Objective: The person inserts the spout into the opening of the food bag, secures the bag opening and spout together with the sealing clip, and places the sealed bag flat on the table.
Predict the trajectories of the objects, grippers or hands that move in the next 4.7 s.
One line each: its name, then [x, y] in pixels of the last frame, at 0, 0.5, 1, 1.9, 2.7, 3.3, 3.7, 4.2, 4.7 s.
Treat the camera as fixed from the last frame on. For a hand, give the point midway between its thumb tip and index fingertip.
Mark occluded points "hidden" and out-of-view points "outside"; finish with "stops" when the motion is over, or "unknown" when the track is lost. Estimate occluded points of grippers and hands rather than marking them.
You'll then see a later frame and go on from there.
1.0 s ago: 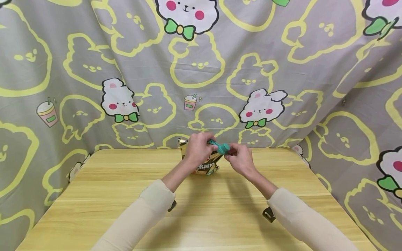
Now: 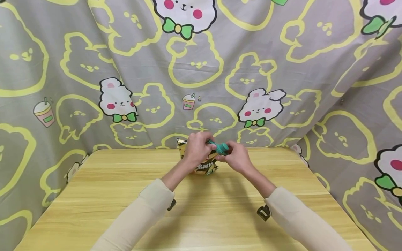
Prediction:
left hand: [217, 146] [216, 145] [215, 145] [216, 145] [219, 146] [218, 146] [209, 142] [191, 136] [178, 140]
right hand: [220, 155] [217, 153] [217, 151] [218, 151] [220, 151] [221, 152] [225, 152] [231, 155] [231, 161]

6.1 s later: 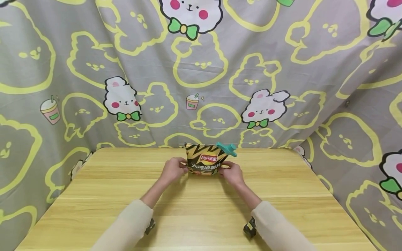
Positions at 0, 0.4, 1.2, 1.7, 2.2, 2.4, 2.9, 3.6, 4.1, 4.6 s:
teal sealing clip with spout: [228, 149] [228, 148] [227, 142] [227, 142] [228, 143] [228, 143] [228, 138] [229, 138] [226, 142] [226, 147]

